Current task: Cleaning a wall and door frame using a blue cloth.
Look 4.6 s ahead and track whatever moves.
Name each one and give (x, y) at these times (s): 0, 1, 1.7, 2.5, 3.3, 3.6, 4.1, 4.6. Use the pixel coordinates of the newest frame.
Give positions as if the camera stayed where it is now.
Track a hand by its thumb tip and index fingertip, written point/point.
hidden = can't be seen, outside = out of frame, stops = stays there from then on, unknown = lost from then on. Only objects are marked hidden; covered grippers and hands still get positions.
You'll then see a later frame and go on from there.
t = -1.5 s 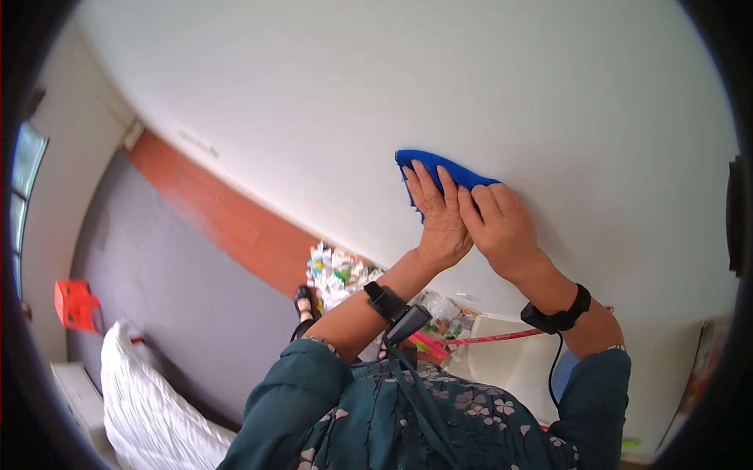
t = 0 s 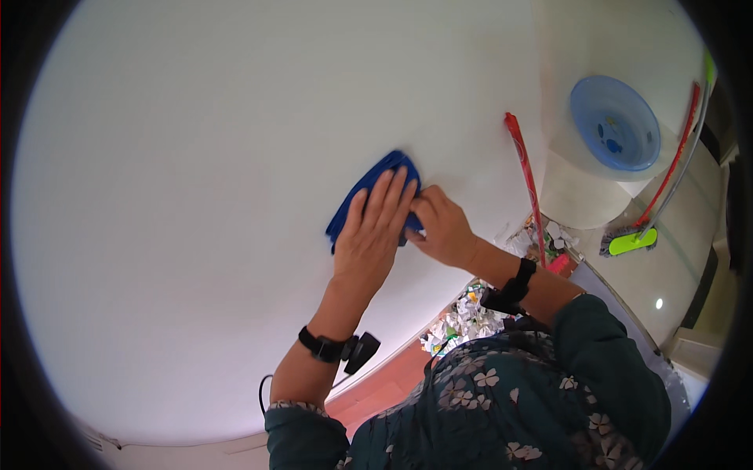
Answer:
blue cloth: (372, 197) (326, 281) (323, 306) (492, 217) (315, 349) (354, 311) (478, 173) (438, 253)
left hand: (390, 225)/(406, 182) (338, 307)/(351, 281) (339, 331)/(350, 303) (488, 273)/(536, 221) (310, 367)/(332, 351) (351, 335)/(377, 310) (475, 206)/(504, 175) (437, 275)/(455, 253)
right hand: (409, 232)/(408, 207) (347, 307)/(352, 289) (344, 329)/(353, 314) (481, 277)/(504, 236) (315, 374)/(324, 363) (349, 336)/(365, 318) (479, 209)/(498, 186) (429, 276)/(446, 263)

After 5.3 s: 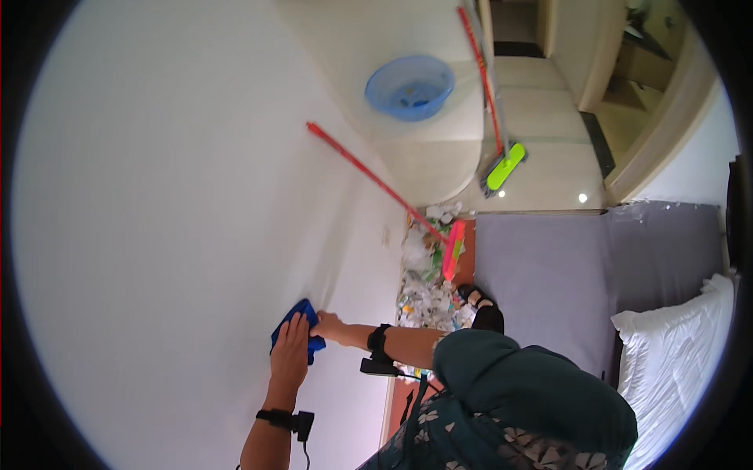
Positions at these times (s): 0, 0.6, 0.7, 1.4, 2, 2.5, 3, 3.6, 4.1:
blue cloth: (299, 330) (389, 334) (419, 345) (509, 256) (627, 206) (650, 161) (669, 96) (680, 39) hidden
left hand: (303, 347)/(304, 321) (385, 355)/(371, 315) (410, 360)/(403, 324) (497, 248)/(497, 248) (629, 178)/(630, 197) (642, 134)/(649, 151) (657, 76)/(667, 84) (681, 36)/(681, 39) unknown
right hand: (308, 332)/(315, 321) (404, 336)/(387, 325) (422, 342)/(404, 330) (527, 259)/(521, 250) (646, 190)/(642, 195) (672, 161)/(671, 162) (702, 129)/(701, 123) unknown

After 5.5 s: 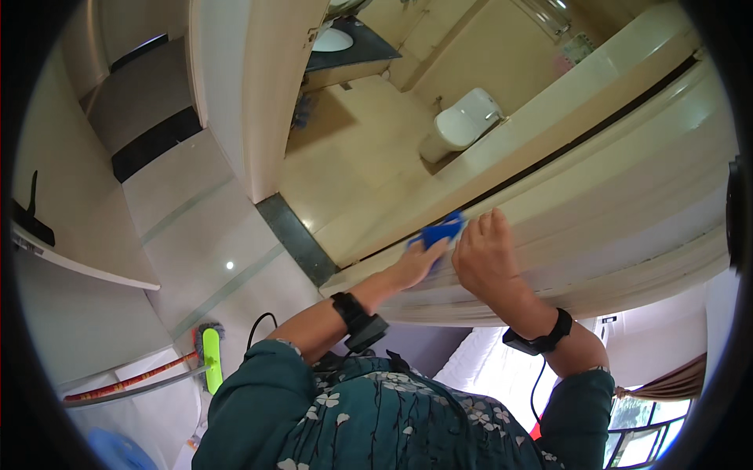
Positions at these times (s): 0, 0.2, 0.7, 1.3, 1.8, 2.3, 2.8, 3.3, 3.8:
blue cloth: (439, 233) (443, 221) (417, 222) (464, 206) (430, 247) (400, 255) (385, 257) (388, 258) (391, 270)
left hand: (439, 242)/(446, 238) (444, 228)/(453, 228) (440, 228)/(442, 221) (453, 223)/(458, 219) (434, 256)/(439, 245) (411, 255)/(408, 253) (402, 258)/(397, 253) (394, 257)/(391, 262) (395, 281)/(402, 264)
right hand: (460, 245)/(473, 230) (450, 239)/(461, 229) (421, 247)/(428, 241) (436, 234)/(455, 209) (430, 265)/(446, 237) (416, 263)/(428, 236) (404, 272)/(416, 248) (397, 268)/(408, 246) (397, 277)/(409, 253)

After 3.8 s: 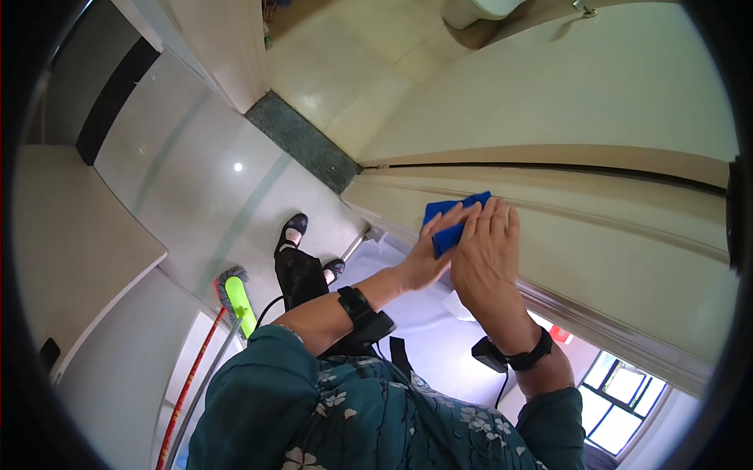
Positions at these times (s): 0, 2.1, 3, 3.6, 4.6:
blue cloth: (452, 222) (374, 202) (387, 184) (386, 206) hidden
left hand: (459, 242)/(466, 211) (390, 211)/(389, 202) (403, 194)/(404, 179) (406, 229)/(402, 204) unknown
right hand: (464, 243)/(481, 205) (399, 227)/(408, 201) (389, 206)/(402, 185) (386, 213)/(395, 191) (430, 287)/(435, 250)

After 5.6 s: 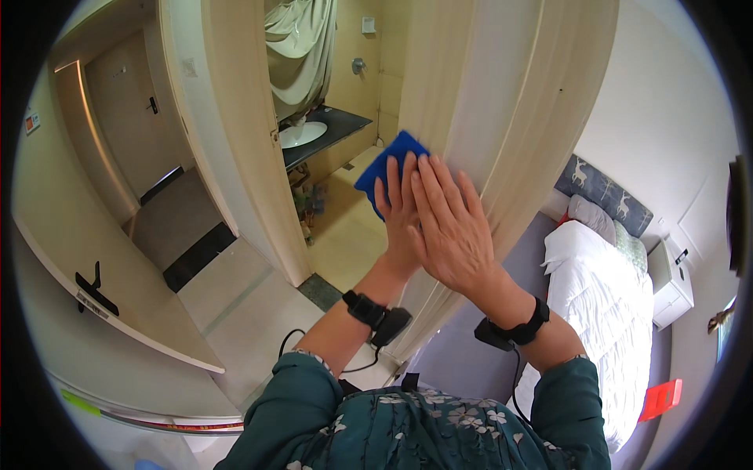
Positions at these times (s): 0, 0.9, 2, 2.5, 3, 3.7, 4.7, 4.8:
blue cloth: (392, 172) (388, 270) (380, 280) (390, 286) (398, 297) (392, 322) (385, 323) (392, 328)
left hand: (444, 207)/(425, 166) (424, 279)/(388, 256) (404, 277)/(373, 267) (414, 283)/(386, 272) (426, 295)/(398, 283) (398, 315)/(381, 312) (398, 319)/(385, 311) (392, 320)/(383, 317)
right hand: (414, 228)/(420, 177) (424, 244)/(402, 207) (400, 271)/(386, 238) (411, 288)/(392, 264) (410, 301)/(397, 278) (406, 317)/(394, 302) (405, 334)/(395, 319) (404, 336)/(394, 319)

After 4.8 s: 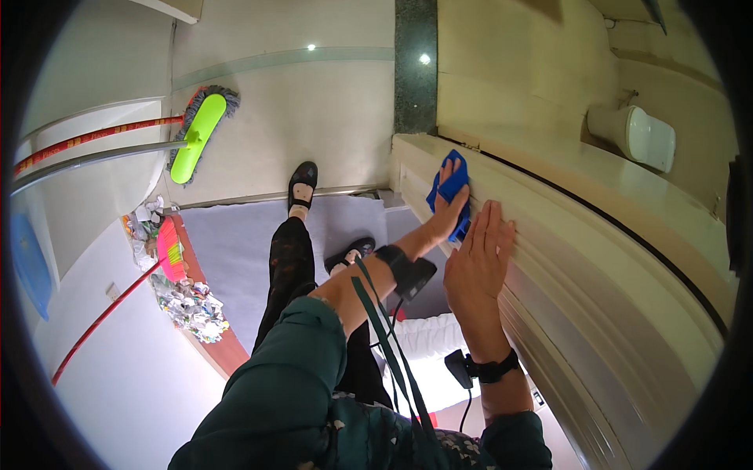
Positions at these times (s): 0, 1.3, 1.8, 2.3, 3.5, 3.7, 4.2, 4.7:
blue cloth: (451, 190) (420, 183) hidden hidden hidden (588, 446) (610, 439) (601, 422)
left hand: (466, 187)/(457, 162) (429, 188)/(427, 178) unknown
right hand: (459, 247)/(480, 213) (434, 220)/(447, 192) (480, 286)/(514, 254) (543, 427)/(594, 413) unknown

